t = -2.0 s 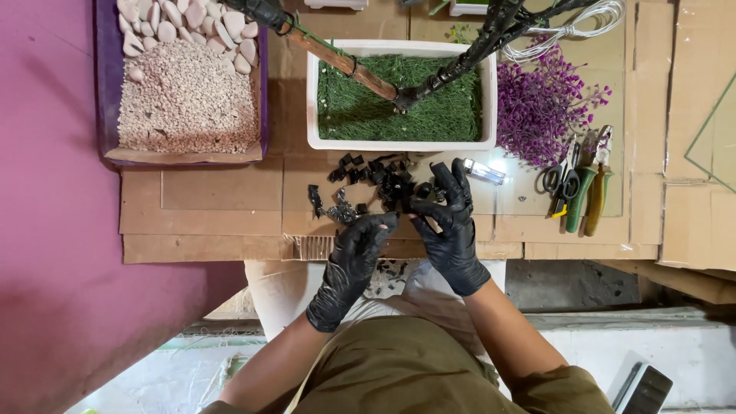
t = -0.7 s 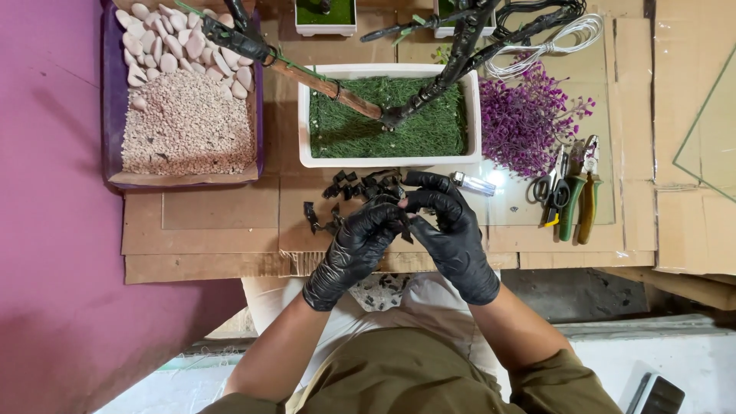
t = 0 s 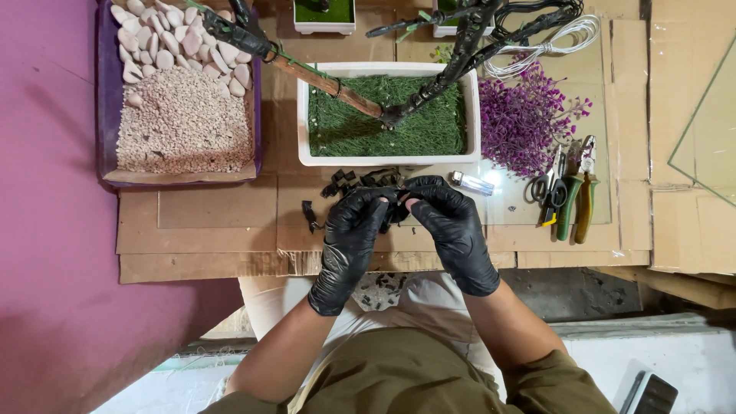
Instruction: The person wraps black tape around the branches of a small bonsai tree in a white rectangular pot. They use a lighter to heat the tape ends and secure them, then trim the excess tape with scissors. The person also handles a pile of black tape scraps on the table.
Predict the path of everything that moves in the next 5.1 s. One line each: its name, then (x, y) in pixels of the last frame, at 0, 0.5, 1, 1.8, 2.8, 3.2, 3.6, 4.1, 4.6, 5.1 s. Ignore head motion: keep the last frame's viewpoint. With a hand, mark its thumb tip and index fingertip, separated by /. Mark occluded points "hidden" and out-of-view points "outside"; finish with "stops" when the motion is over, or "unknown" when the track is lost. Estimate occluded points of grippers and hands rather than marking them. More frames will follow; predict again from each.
left hand: (391, 195)/(395, 186) (365, 186)/(360, 170) (367, 184)/(358, 166) (399, 194)/(400, 192) (394, 186)/(390, 179) (376, 191)/(371, 186) (372, 194)/(370, 190) (356, 190)/(349, 183) (358, 185)/(352, 180) (350, 191)/(342, 186)
right hand: (398, 199)/(401, 191) (428, 186)/(432, 177) (441, 186)/(443, 180) (413, 207)/(421, 190) (407, 194)/(409, 191) (422, 190)/(425, 186) (436, 194)/(429, 185) (439, 202)/(440, 179) (417, 213)/(417, 192) (429, 216)/(431, 207)

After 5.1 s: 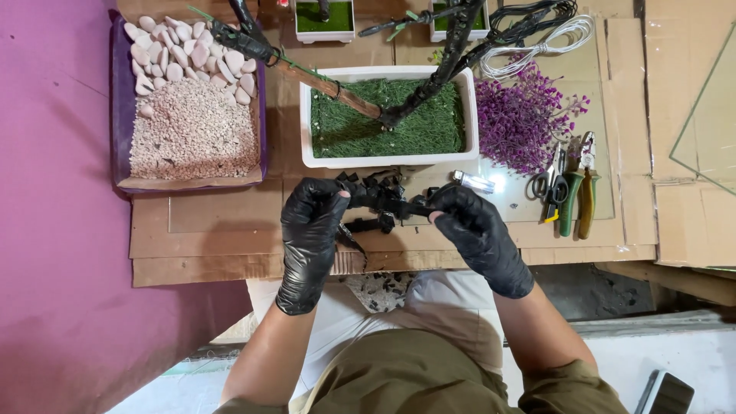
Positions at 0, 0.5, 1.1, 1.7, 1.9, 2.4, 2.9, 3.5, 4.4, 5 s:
long black tape strip: (389, 205) (390, 218) (410, 239) (420, 237) (418, 227) (416, 217) (407, 198) (399, 201) (389, 200) (393, 181)
left hand: (351, 192)/(343, 187) (354, 210)/(341, 214) (353, 204)/(378, 194) (418, 224)/(418, 214) (415, 218)/(412, 211) (426, 225)/(421, 211) (371, 187)/(366, 180) (355, 181)/(354, 177) (367, 186)/(365, 178) (361, 184)/(349, 145)
right hand: (428, 215)/(430, 206) (430, 212)/(438, 205) (430, 214)/(435, 203) (420, 225)/(430, 213) (422, 224)/(432, 214) (419, 221)/(428, 214) (442, 203)/(449, 197) (446, 200)/(446, 192) (407, 206)/(416, 210) (409, 194)/(403, 186)

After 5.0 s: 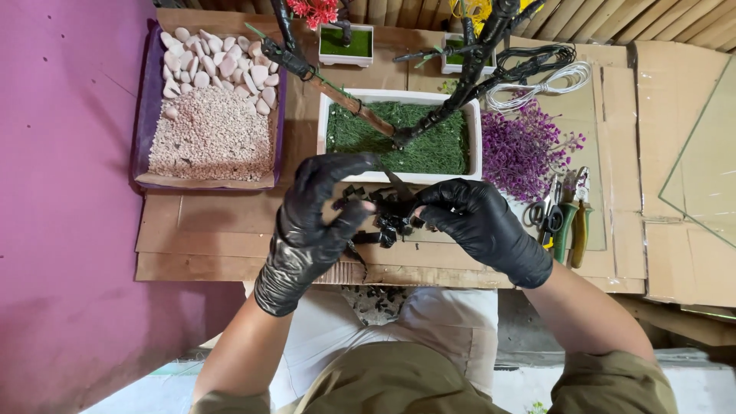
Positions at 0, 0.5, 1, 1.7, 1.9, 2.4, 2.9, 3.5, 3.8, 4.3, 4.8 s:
long black tape strip: (401, 195) (415, 214) (414, 215) (416, 213) (416, 215) (427, 220) (423, 209) (427, 202) (431, 183) (450, 204) (441, 194)
left hand: (374, 194)/(366, 158) (409, 219)/(409, 193) (412, 212)/(412, 190) (408, 213)/(401, 205) (406, 215)/(409, 198) (417, 223)/(429, 221) (388, 208)/(404, 200) (385, 202)/(392, 196) (387, 181)/(394, 160) (429, 204)/(437, 196) (392, 207)/(393, 196)
right hand: (415, 209)/(410, 201) (413, 212)/(417, 207) (413, 214)/(413, 208) (425, 216)/(423, 206) (426, 217)/(428, 215) (432, 222)/(416, 190) (459, 209)/(432, 189) (460, 206)/(456, 201) (463, 200)/(467, 191) (470, 206)/(473, 193) (506, 195)/(500, 179)

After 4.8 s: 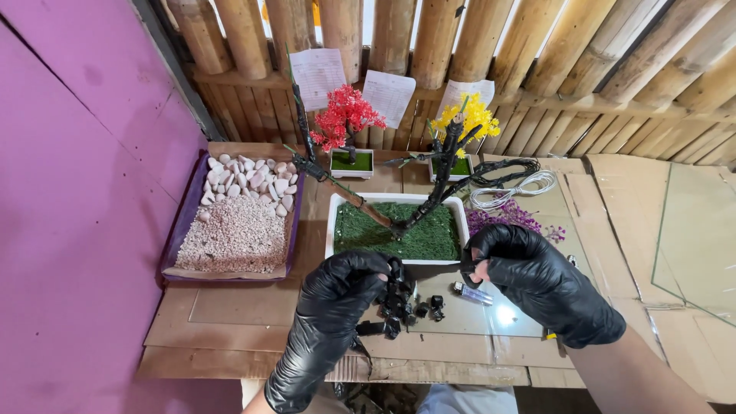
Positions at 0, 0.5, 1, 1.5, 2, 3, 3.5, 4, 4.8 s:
long black tape strip: (428, 268) (399, 257) (424, 246) (429, 245) (446, 244) (431, 265) (427, 271) (423, 278) (424, 271)
left hand: (386, 278)/(385, 267) (315, 243)/(343, 236) (408, 272)/(408, 241) (381, 265)/(389, 253) (398, 280)/(401, 263) (403, 285)/(403, 284) (397, 283)/(399, 273) (353, 248)/(364, 206) (418, 279)/(426, 269)
right hand: (486, 269)/(480, 256) (471, 257)/(459, 237) (465, 232)/(458, 216) (491, 213)/(486, 203) (503, 211)/(495, 204) (461, 259)/(456, 241) (455, 259)/(449, 246) (448, 263)/(441, 247) (443, 258)/(440, 254)

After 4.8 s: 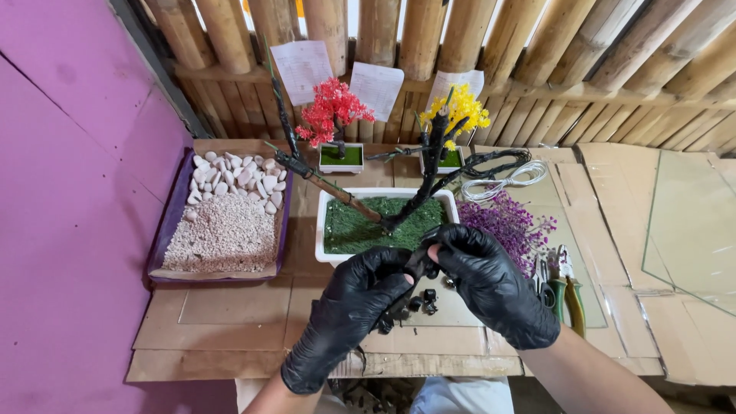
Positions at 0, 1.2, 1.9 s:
curled black tape scrap: hidden (368, 287) (390, 293)
left hand: (409, 275)/(416, 264) (362, 308)/(365, 312) (387, 285)/(390, 282)
right hand: (435, 252)/(431, 248) (448, 290)/(446, 268) (400, 308)/(395, 283)

